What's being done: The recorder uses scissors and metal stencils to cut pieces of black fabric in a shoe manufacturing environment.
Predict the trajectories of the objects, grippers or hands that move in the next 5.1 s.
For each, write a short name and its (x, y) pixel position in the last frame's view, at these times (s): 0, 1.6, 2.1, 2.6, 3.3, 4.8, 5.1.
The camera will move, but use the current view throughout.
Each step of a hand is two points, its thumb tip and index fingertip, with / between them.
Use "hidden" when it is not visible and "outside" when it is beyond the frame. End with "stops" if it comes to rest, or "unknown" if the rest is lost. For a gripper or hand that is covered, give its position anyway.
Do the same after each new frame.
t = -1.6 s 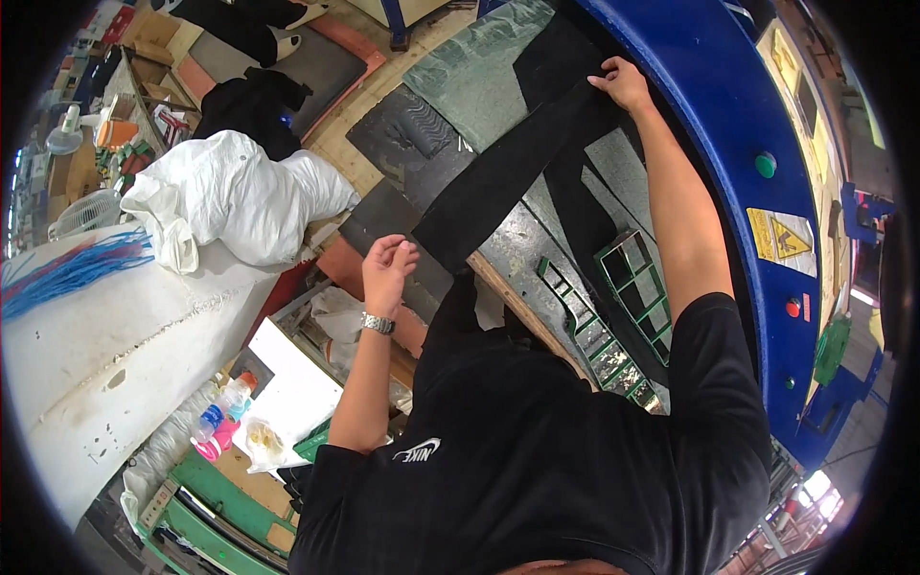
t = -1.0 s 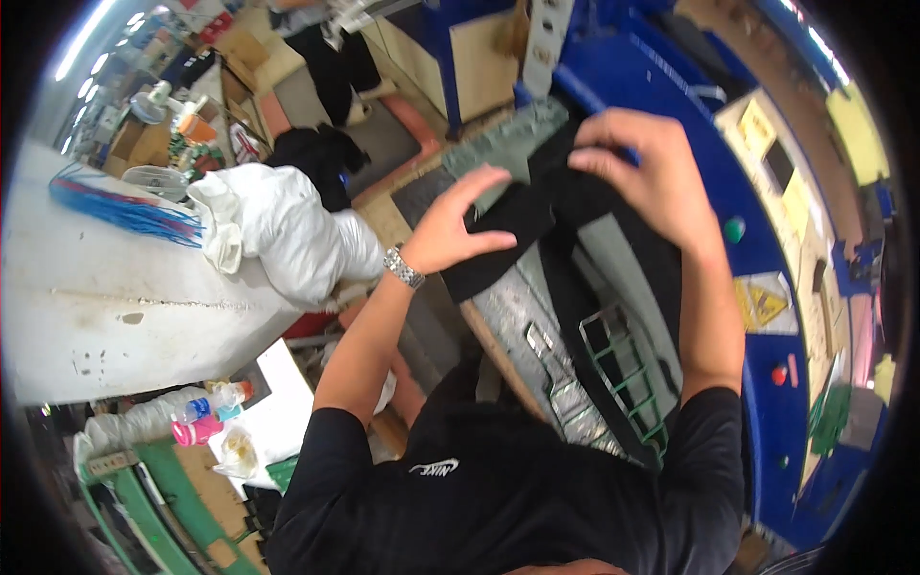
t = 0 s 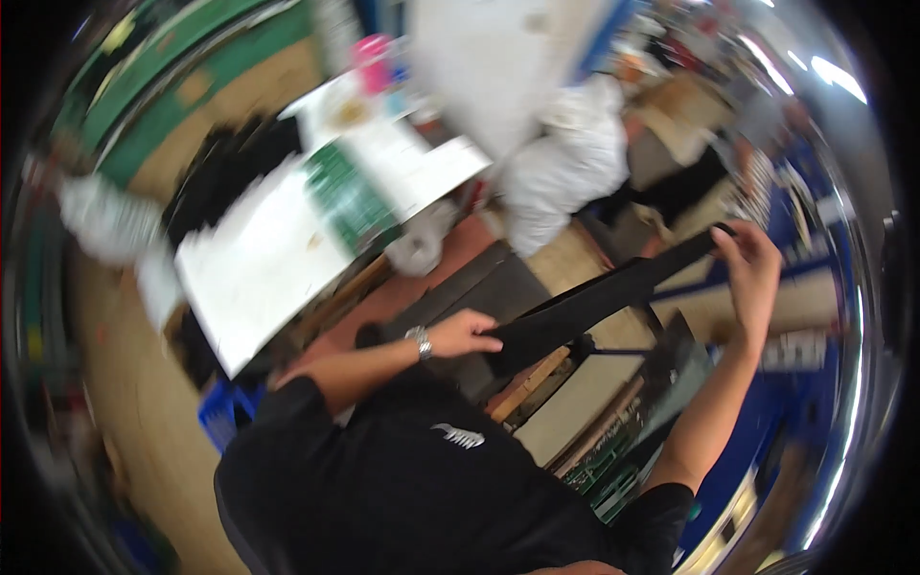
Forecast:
long black cut fabric strip: (597, 298) (262, 317) (233, 296) (248, 311) (233, 309) hidden hidden
left hand: (500, 346)/(497, 345) (282, 369)/(283, 374) (251, 296)/(245, 294) (246, 286)/(248, 280) (317, 296)/(322, 295) (603, 477)/(603, 476) (613, 490)/(617, 489)
right hand: (717, 231)/(721, 225) (414, 311)/(425, 303) (475, 434)/(483, 435) (422, 438)/(429, 438) (423, 572)/outside (532, 522)/(554, 540) (530, 522)/(554, 535)

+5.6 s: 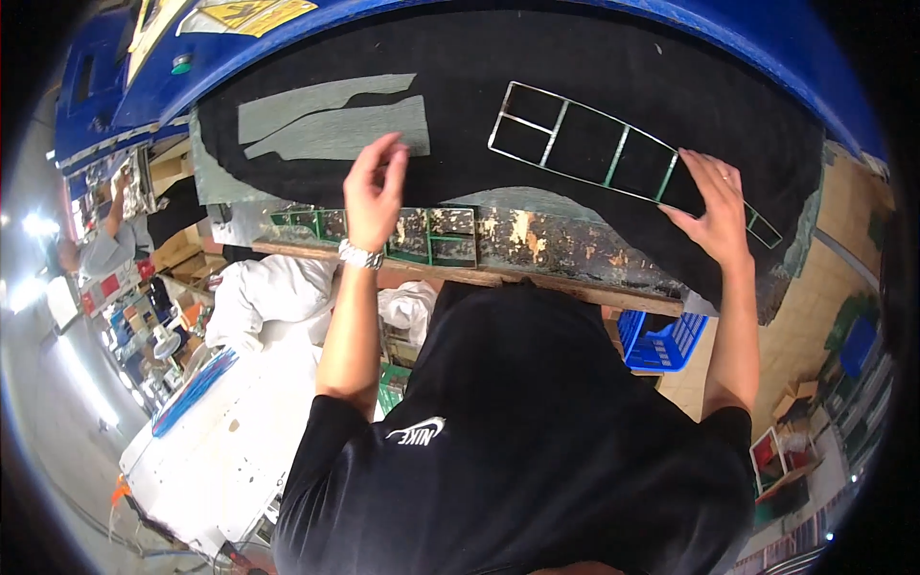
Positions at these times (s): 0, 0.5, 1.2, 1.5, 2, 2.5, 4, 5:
long green metal cutting stencil: (621, 155) (571, 127) (575, 122) (575, 122) (575, 125) (563, 104) (554, 101) (577, 125)
left hand: (399, 157)/(397, 138) (439, 159)/(417, 123) (440, 158)/(427, 136) (438, 160)/(426, 140) (436, 164)/(424, 145) (435, 165)/(422, 149) (425, 166)/(409, 151) (405, 182)/(419, 141)
right hand: (671, 206)/(680, 149) (613, 160)/(605, 101) (705, 154)/(737, 140) (703, 148)/(734, 134) (703, 148)/(733, 134) (656, 153)/(670, 143) (830, 498)/(771, 517) (665, 188)/(624, 164)

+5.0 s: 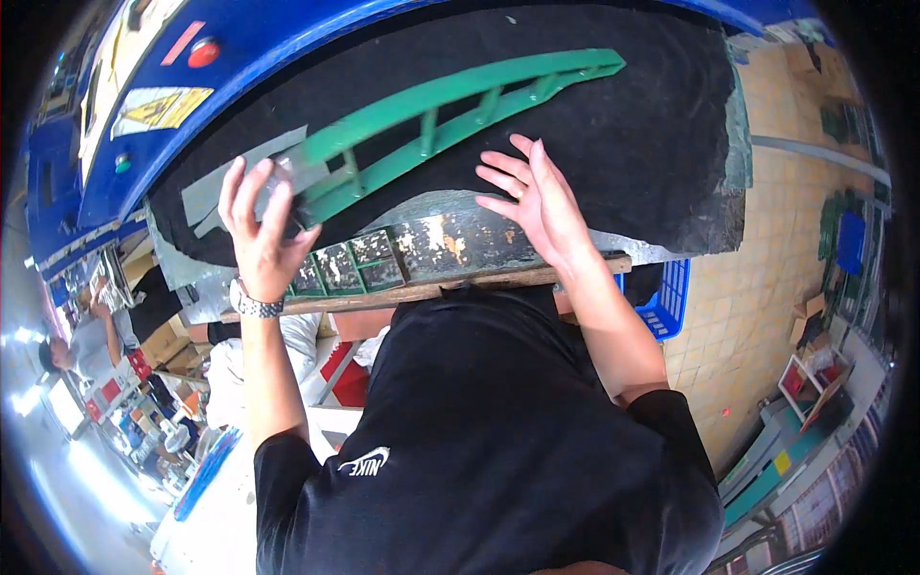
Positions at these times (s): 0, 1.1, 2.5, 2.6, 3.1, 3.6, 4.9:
long green metal cutting stencil: (438, 118) (536, 106) (553, 92) (552, 93) (556, 94) (555, 97) (564, 97)
left hand: (310, 221)/(293, 180) (370, 193)/(343, 158) (409, 147)/(395, 136) (407, 148)/(394, 138) (411, 148)/(394, 142) (414, 149)/(401, 139) (417, 155)/(405, 133)
right hand: (541, 141)/(509, 139) (582, 125)/(531, 70) (677, 130)/(695, 111) (675, 131)/(694, 112) (677, 131)/(696, 113) (677, 131)/(697, 113) (683, 135)/(702, 118)

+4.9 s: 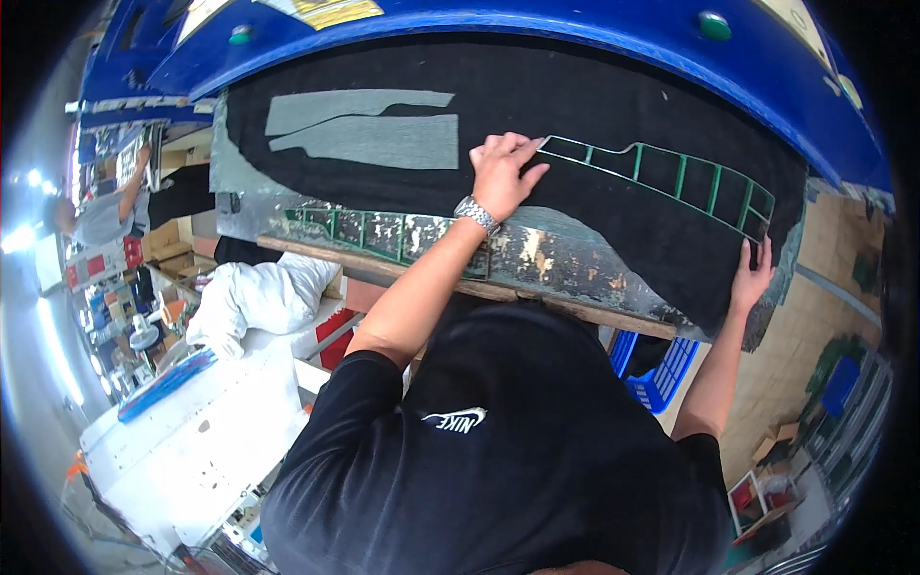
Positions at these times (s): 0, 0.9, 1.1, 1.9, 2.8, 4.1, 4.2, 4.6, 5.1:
long green metal cutting stencil: (670, 174) (679, 170) (672, 170) hidden hidden (667, 151) (659, 156) (615, 210) (615, 210)
long black cut fabric strip: hidden hidden hidden hidden hidden (642, 235) (610, 239) (505, 218) (526, 90)
sliding press tray with wooden handle: (496, 252) (470, 237) (483, 235) (519, 161) (505, 162) (495, 257) stops
left hand: (542, 169)/(541, 145) (365, 262)/(350, 264) (397, 260)/(412, 256) (405, 200)/(412, 188) (412, 185)/(425, 176) (524, 222)/(518, 213) (473, 249)/(464, 239) (497, 232)/(497, 205) (511, 255)/(518, 220)
right hand: (745, 243)/(764, 235) (762, 192)/(775, 182) (762, 186)/(771, 175) (670, 206)/(676, 202) (636, 271)/(652, 258) (678, 158)/(685, 158) (671, 178)/(679, 176) (524, 245)/(525, 199) outside

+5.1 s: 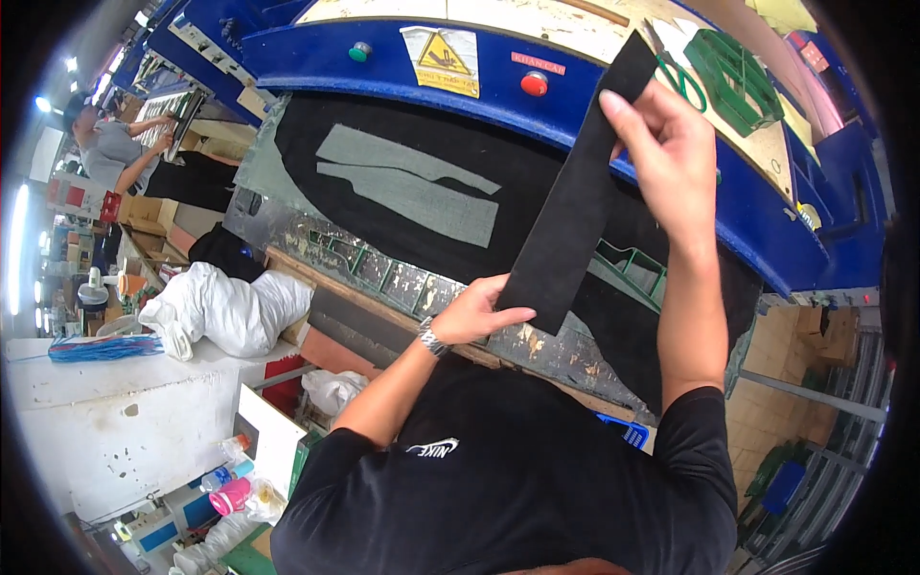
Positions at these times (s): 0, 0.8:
long black cut fabric strip: (578, 198) (499, 21)
left hand: (530, 321)/(539, 296) (387, 205)/(389, 192)
right hand: (605, 101)/(608, 117) (655, 292)/(659, 250)

